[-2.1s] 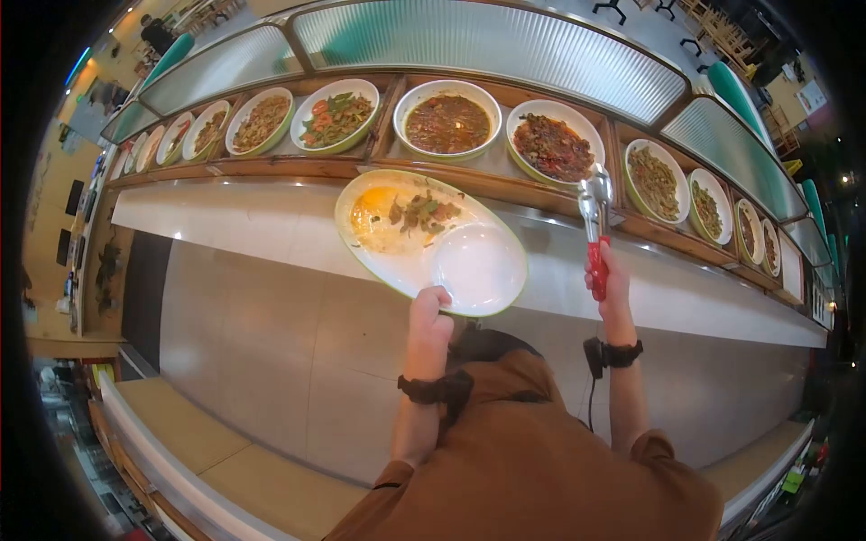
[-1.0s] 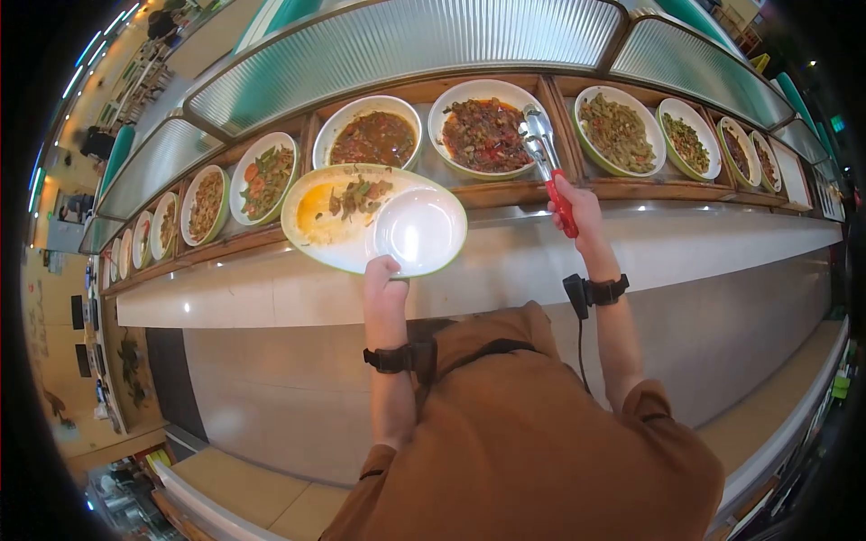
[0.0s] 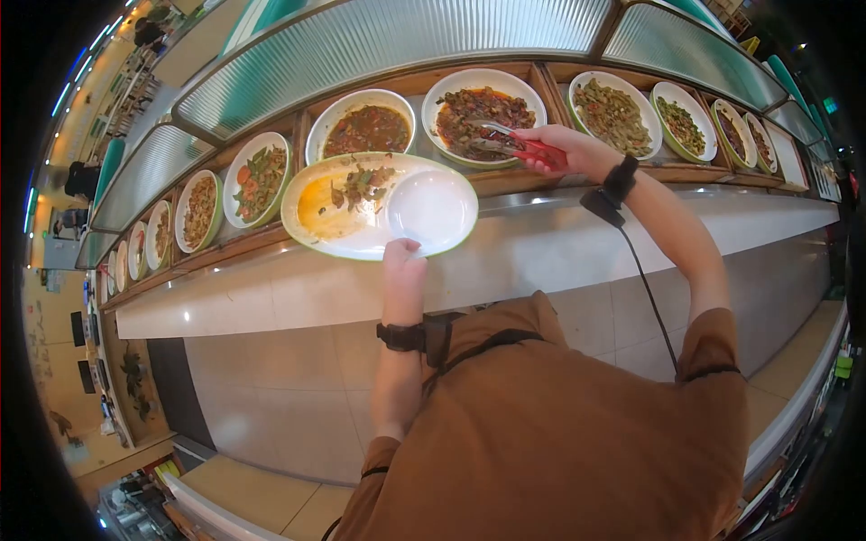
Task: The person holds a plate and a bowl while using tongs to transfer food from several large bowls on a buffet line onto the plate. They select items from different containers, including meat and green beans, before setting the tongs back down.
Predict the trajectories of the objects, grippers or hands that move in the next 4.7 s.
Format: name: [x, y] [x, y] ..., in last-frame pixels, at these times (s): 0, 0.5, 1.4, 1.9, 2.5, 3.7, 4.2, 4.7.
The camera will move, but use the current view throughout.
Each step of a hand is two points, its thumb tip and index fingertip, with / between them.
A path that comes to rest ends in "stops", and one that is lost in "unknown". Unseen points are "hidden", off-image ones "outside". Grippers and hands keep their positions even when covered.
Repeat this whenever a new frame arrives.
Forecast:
red-handled metal tongs: [516, 143] [504, 140] [512, 126] [512, 127] [520, 118] [421, 179] [454, 120] [538, 112]
first portion of dark stir-fried meat: hidden hidden hidden hidden [466, 105] [373, 181] [380, 180] [383, 178]
right hand: [517, 131]/[518, 149] [505, 134]/[505, 147] [512, 115]/[517, 130] [508, 116]/[510, 128] [523, 114]/[524, 124] [438, 187]/[463, 172] [460, 120]/[476, 138] [535, 102]/[533, 115]

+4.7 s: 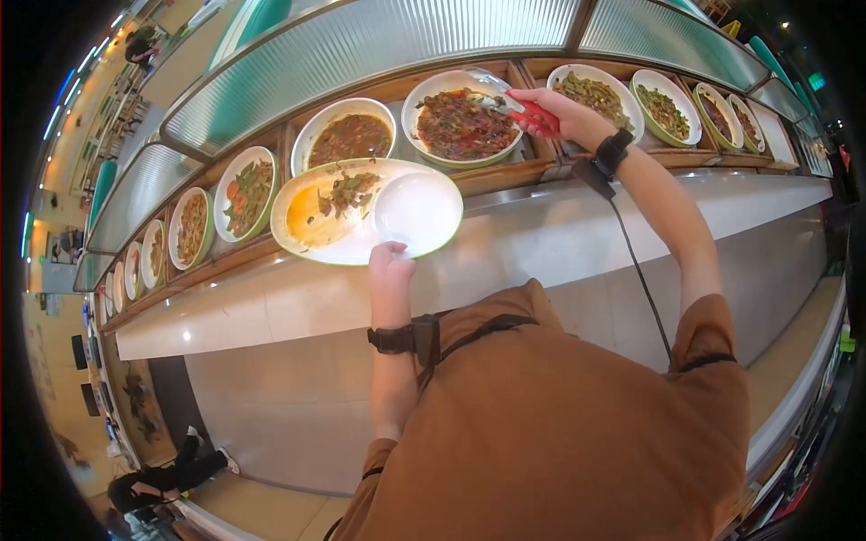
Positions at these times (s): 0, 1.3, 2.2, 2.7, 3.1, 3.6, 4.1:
red-handled metal tongs: [514, 107] [473, 121] [461, 118] [499, 103] [516, 109] [497, 117] [509, 108]
right hand: [511, 96]/[510, 110] [472, 120]/[488, 130] [459, 115]/[468, 125] [500, 97]/[503, 110] [517, 109]/[535, 118] [494, 118]/[511, 125] [510, 113]/[529, 119]

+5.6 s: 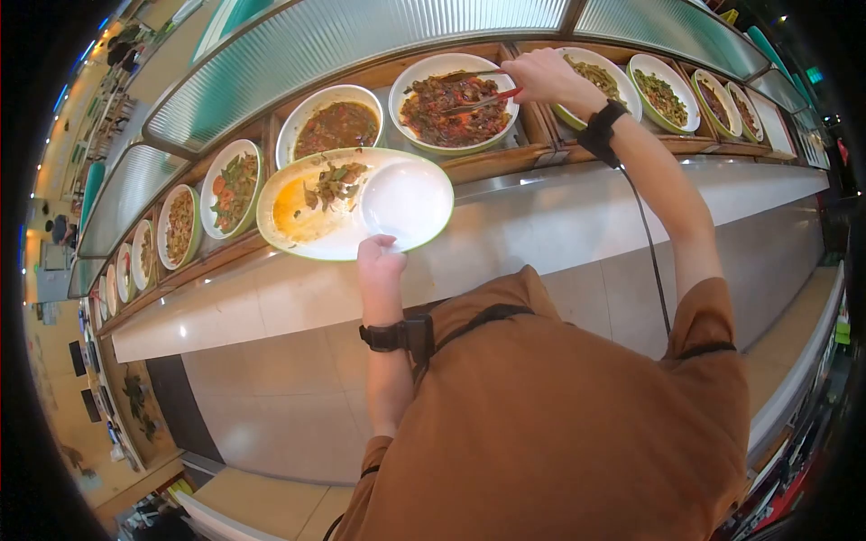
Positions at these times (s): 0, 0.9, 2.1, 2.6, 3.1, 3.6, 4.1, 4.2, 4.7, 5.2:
red-handled metal tongs: [497, 87] [513, 104] [521, 98] [525, 104] [523, 99] [509, 105] [495, 85] [480, 77] [368, 148] [396, 155]
second portion of dark stir-fried meat: hidden hidden hidden hidden [463, 96] [454, 105] [422, 86] [402, 77] [300, 177] [316, 193]
right hand: [512, 101]/[512, 75] [537, 100]/[532, 87] [529, 104]/[543, 110] [532, 108]/[539, 115] [531, 101]/[537, 111] [515, 105]/[521, 114] [500, 86]/[502, 95] [486, 78]/[490, 90] [376, 147]/[382, 154] [403, 159]/[409, 164]

